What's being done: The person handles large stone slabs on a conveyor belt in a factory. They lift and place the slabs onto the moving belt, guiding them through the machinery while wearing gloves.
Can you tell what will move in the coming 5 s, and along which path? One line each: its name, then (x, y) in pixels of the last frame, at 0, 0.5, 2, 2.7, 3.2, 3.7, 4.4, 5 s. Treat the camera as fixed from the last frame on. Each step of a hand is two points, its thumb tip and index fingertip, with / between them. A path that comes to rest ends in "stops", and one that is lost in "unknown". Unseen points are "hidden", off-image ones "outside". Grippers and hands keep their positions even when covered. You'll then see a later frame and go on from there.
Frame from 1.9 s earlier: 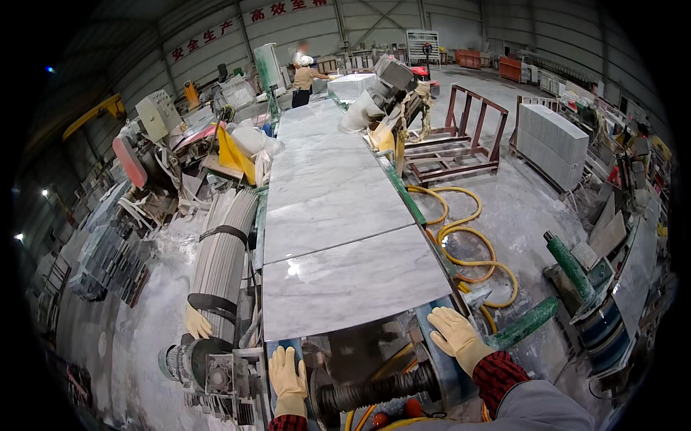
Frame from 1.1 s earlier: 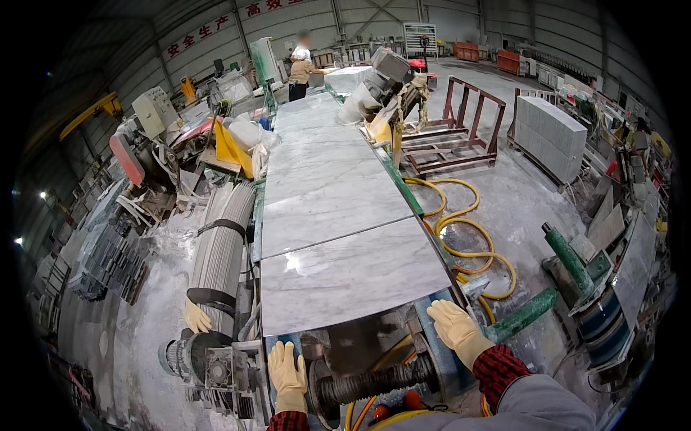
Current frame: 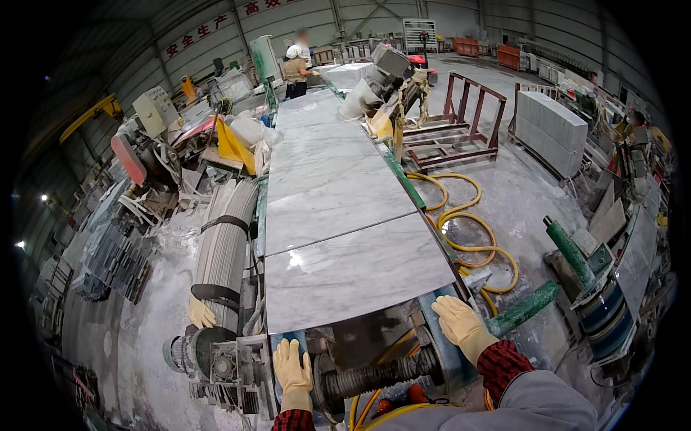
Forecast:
right hand: (440, 319)/(435, 305) (442, 321)/(437, 308) (444, 325)/(439, 312) (445, 328)/(440, 314) (446, 330)/(441, 316) (443, 309)/(443, 293) stops

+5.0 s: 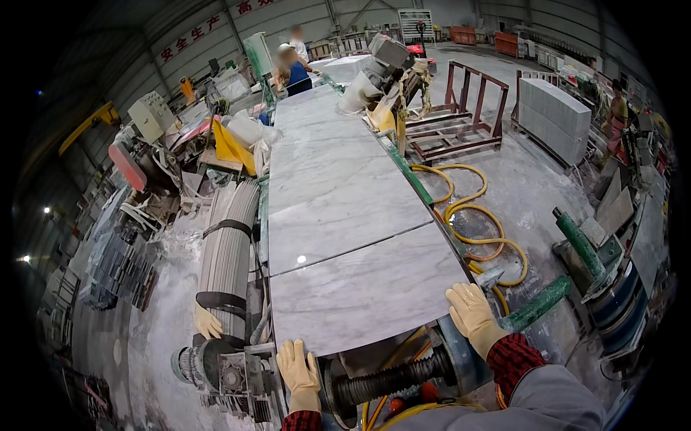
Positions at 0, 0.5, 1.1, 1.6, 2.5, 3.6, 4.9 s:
left hand: (310, 355)/(299, 342) (311, 356)/(299, 343) (311, 358)/(299, 345) (311, 360)/(300, 347) (312, 363)/(300, 351) (313, 367)/(303, 356) (314, 371)/(302, 359)
right hand: (453, 309)/(450, 293) (454, 310)/(452, 293) (455, 312)/(452, 296) (456, 314)/(454, 297) (458, 317)/(456, 300) (459, 321)/(458, 304) (461, 325)/(460, 309)

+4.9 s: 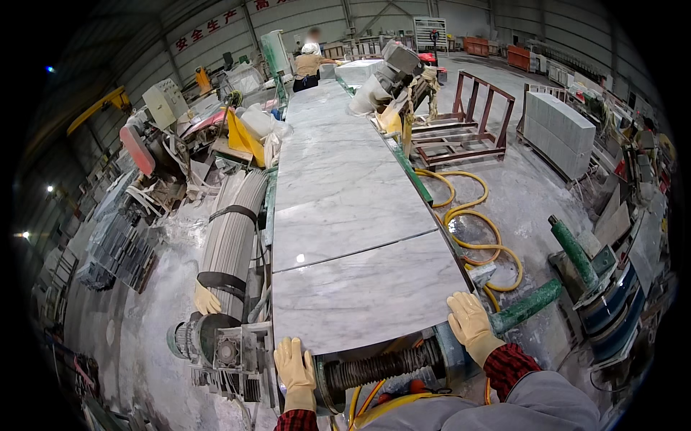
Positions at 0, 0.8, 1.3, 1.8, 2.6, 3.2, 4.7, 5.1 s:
white marble slab: (369, 292) (369, 292) (369, 292) (369, 292) (369, 292) (369, 292) (372, 323) (376, 355)
left hand: (307, 353)/(297, 340) (307, 356)/(297, 344) (306, 359)/(298, 345) (304, 343)/(292, 330) (305, 336)/(290, 324) (305, 333)/(292, 320) (306, 359)/(296, 345) (317, 401)/(305, 384)
right hand: (452, 317)/(451, 301) (454, 319)/(453, 303) (454, 320)/(454, 305) (448, 317)/(448, 298) (428, 272)/(429, 253) (446, 308)/(451, 289) (396, 337)/(391, 348) (410, 379)/(407, 384)

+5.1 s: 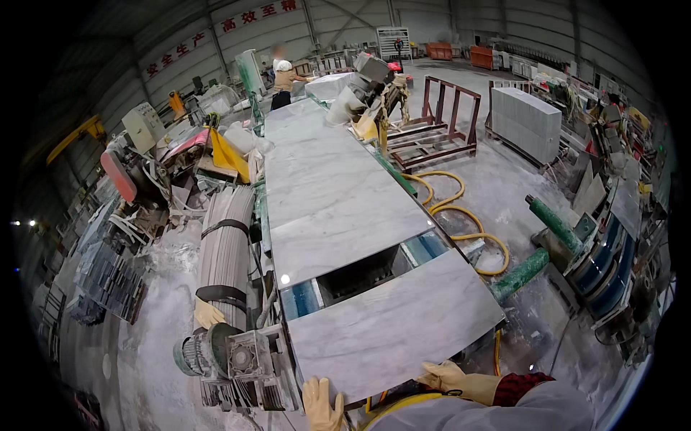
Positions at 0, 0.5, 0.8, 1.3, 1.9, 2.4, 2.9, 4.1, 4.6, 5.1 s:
white marble slab: (396, 329) (400, 329) (400, 330) (402, 334) (396, 334) (399, 336) (402, 337) (403, 338) (422, 334) (541, 263)
left hand: (340, 395)/(325, 379) (333, 366)/(320, 344) (322, 347)/(303, 328) (318, 348)/(297, 335) (331, 405)/(314, 389) (328, 398)/(314, 380) (312, 349)/(296, 329) (360, 323)/(352, 301) (377, 331)/(358, 332) (468, 264)/(457, 274)
right hand: (426, 360)/(422, 367) (426, 366)/(424, 374) (428, 367)/(432, 378) (429, 370)/(435, 376) (429, 369)/(434, 373) (432, 371)/(434, 377) (431, 372)/(435, 379) (430, 377)/(430, 388) (442, 376)/(435, 380) (549, 297)/(538, 307)

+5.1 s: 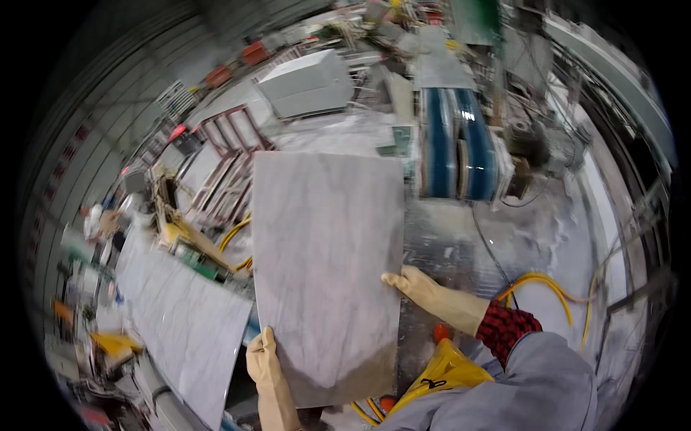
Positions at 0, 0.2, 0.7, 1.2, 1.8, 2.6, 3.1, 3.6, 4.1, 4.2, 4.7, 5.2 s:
white marble slab: (327, 275) (395, 220) (460, 216) (459, 185) (457, 139) (456, 114) (455, 103) (456, 101) (448, 103) stops
left hand: (267, 329)/(274, 336) (334, 267)/(342, 278) (409, 238)/(409, 251) (419, 202)/(419, 216) (418, 223)/(420, 235) (430, 178)/(437, 191) (432, 159)/(441, 167) (435, 154)/(443, 162) (371, 210)/(379, 222) (332, 241)/(339, 252) (308, 360)/(287, 365) (326, 360)/(313, 362)
right hand: (382, 277)/(387, 287) (438, 210)/(436, 220) (490, 213)/(492, 222) (498, 198)/(498, 202) (496, 228)/(495, 237) (489, 185)/(478, 196) (487, 167)/(480, 173) (489, 163)/(481, 168) (483, 161)/(473, 169) (463, 174)/(453, 187) (405, 269)/(413, 280) (401, 321)/(406, 327)

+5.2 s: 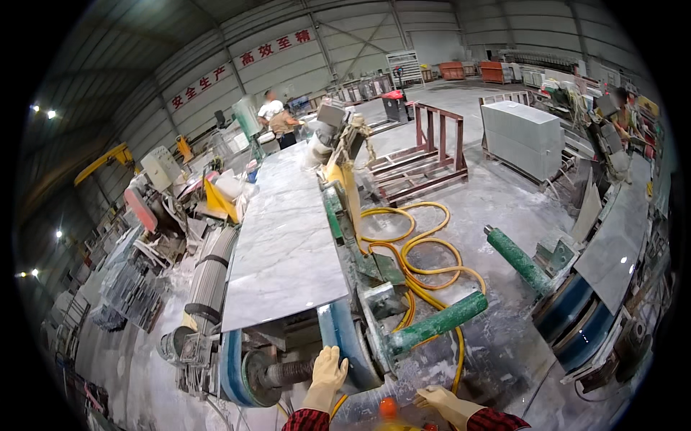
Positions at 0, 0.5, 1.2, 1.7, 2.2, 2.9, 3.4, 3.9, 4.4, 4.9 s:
left hand: (346, 360)/(337, 351) (270, 359)/(258, 347) (258, 338)/(247, 326) (258, 339)/(246, 324) (258, 344)/(248, 329) (257, 343)/(247, 329) (257, 345)/(248, 330) stops
right hand: (419, 389)/(417, 395) (353, 338)/(354, 336) (347, 328)/(347, 313) (342, 322)/(343, 312) (346, 310)/(345, 297) (352, 311)/(350, 298) (349, 310)/(347, 297) (348, 312)/(347, 298) (352, 312)/(349, 299) (354, 311)/(348, 300)

